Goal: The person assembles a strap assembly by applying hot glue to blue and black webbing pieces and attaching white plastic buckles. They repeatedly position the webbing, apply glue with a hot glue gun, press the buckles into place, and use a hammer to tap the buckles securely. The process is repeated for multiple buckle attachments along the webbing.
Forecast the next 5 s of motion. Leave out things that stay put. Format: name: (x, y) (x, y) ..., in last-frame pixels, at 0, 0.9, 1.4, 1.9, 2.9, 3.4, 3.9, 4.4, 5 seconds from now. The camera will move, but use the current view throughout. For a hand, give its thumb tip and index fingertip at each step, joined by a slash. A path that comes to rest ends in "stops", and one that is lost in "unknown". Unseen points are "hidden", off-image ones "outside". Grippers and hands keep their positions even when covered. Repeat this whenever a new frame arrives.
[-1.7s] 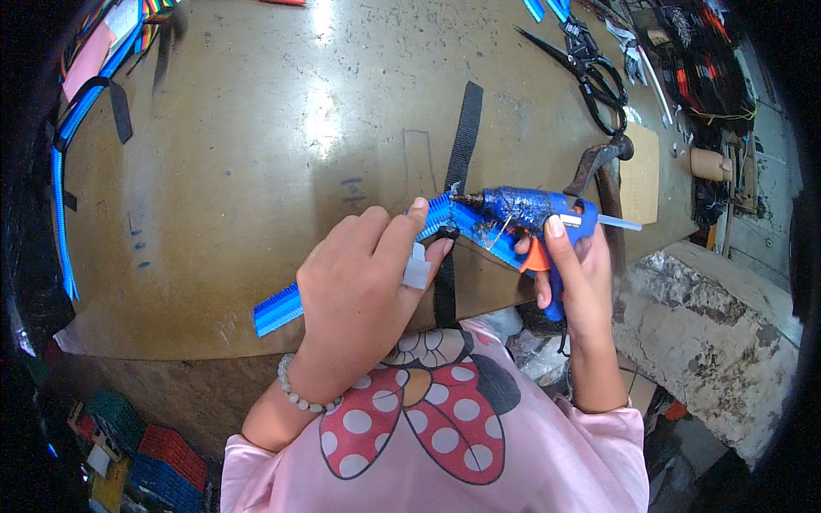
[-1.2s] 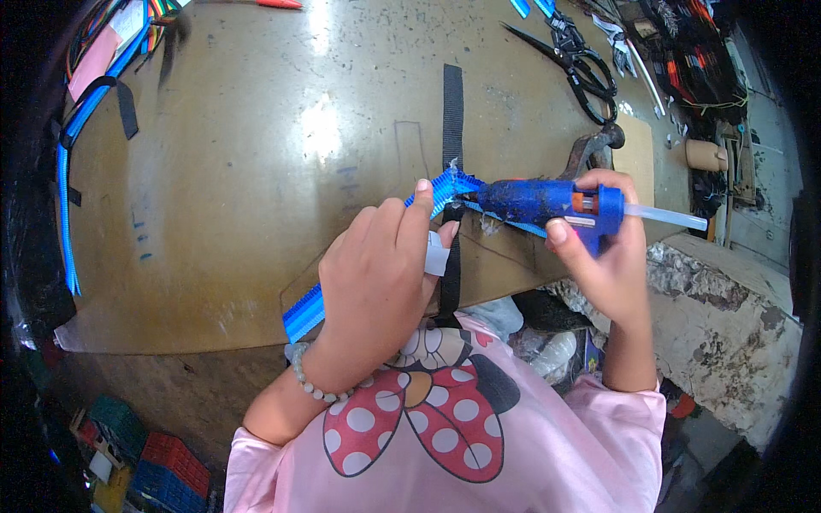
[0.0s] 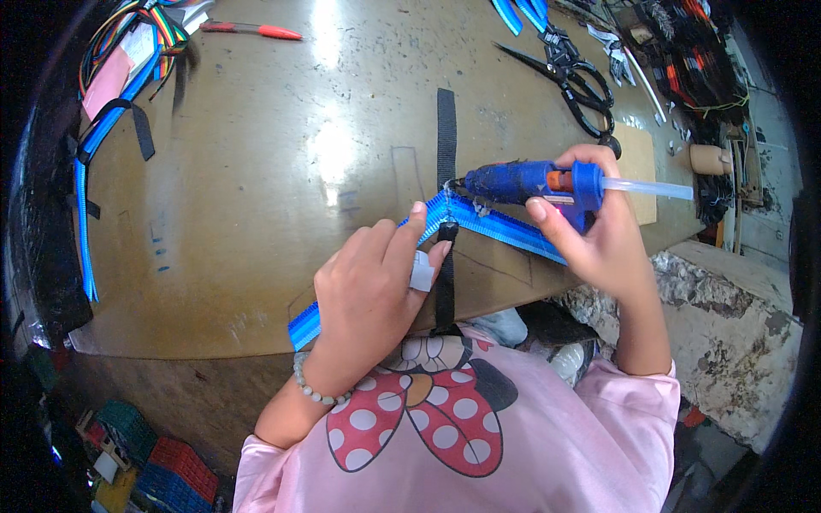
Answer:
blue hot glue gun: (539, 185) (676, 218) stops
small printed fabric label: hidden (403, 253) (459, 206) (455, 241) (454, 269) (442, 243) (430, 212) (429, 209) (433, 200)
bunch of white labels: (421, 272) (402, 282) (389, 287) (391, 301) (392, 313) (407, 275) (388, 213) (375, 219) (398, 227)
left hand: (435, 252)/(422, 216) (353, 216)/(444, 170) (454, 260)/(442, 235) (455, 267)/(445, 242) (458, 285)/(446, 272) (446, 255)/(434, 246) (429, 204)/(403, 192) (415, 214)/(402, 196) (419, 222)/(415, 206)
right hand: (531, 210)/(557, 167) (431, 292)/(432, 251) (491, 234)/(471, 212) (481, 274)/(487, 260) (489, 287)/(477, 261) (476, 252)/(478, 247) (460, 217)/(473, 219) (456, 215)/(471, 216) (453, 213)/(476, 214)

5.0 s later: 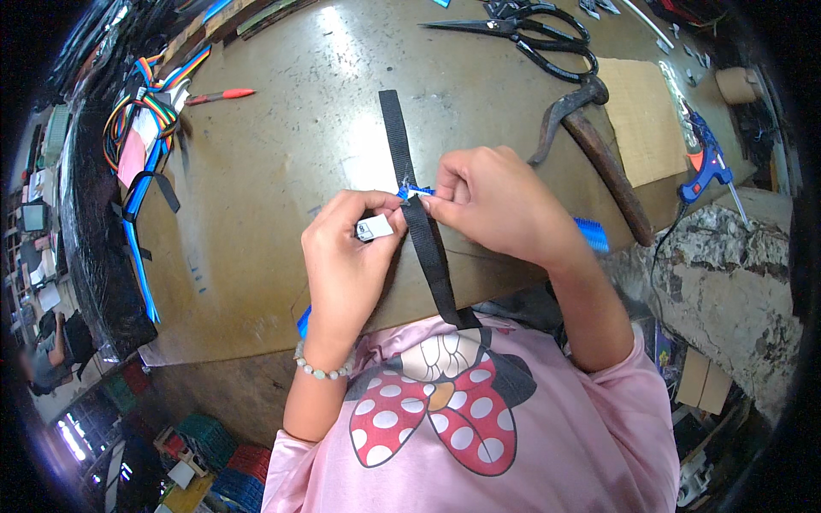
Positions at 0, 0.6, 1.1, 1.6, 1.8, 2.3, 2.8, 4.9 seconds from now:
claw hammer: (594, 147) (594, 147) (594, 147) (616, 172) (473, 192) (460, 205) (558, 143) (586, 147)
blue and black webbing strap: (410, 198) (425, 205) (418, 205) (419, 214) (416, 209) (424, 215) (418, 212) outside
small printed fabric label: (418, 195) (441, 213) (441, 213) (441, 213) (441, 213) (441, 213) (441, 213) hidden
bunch of white labels: (373, 228) (386, 228) (403, 241) (367, 283) (351, 271) (349, 267) (372, 257) (246, 331)
left hand: (394, 220)/(385, 206) (408, 215)/(384, 214) (414, 225)/(412, 193) (374, 248)/(372, 234) (361, 249)/(354, 240) (361, 250)/(354, 241) (381, 250)/(372, 226) (233, 297)/(240, 277)
right hand: (429, 205)/(457, 200) (416, 163)/(398, 154) (441, 52)/(441, 15) (552, 205)/(559, 181) (490, 235)/(502, 208) (470, 240)/(501, 224) (546, 168)/(568, 154) (195, 214)/(197, 204)

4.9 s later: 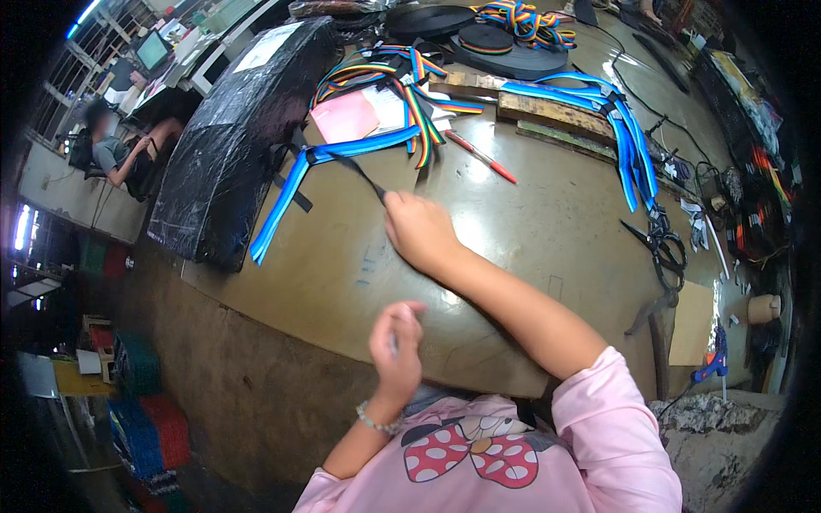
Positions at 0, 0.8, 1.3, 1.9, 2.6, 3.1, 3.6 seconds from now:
blue and black webbing strap: (312, 155) (575, 418) (584, 329) (587, 312) (575, 323) (559, 338) (577, 343)
bunch of white labels: (394, 341) (406, 338) (505, 313) (504, 315) (507, 311) (541, 315) (562, 321)
left hand: (408, 310)/(421, 298) (454, 321)/(457, 312) (535, 312)/(526, 312) (528, 308)/(520, 307) (533, 311)/(524, 310) (543, 327)/(541, 309) (559, 327)/(562, 314)
right hand: (385, 216)/(392, 210) (531, 304)/(524, 273) (556, 334)/(549, 319) (561, 331)/(566, 330) (542, 319)/(546, 330) (553, 312)/(557, 335) (592, 325)/(602, 302)

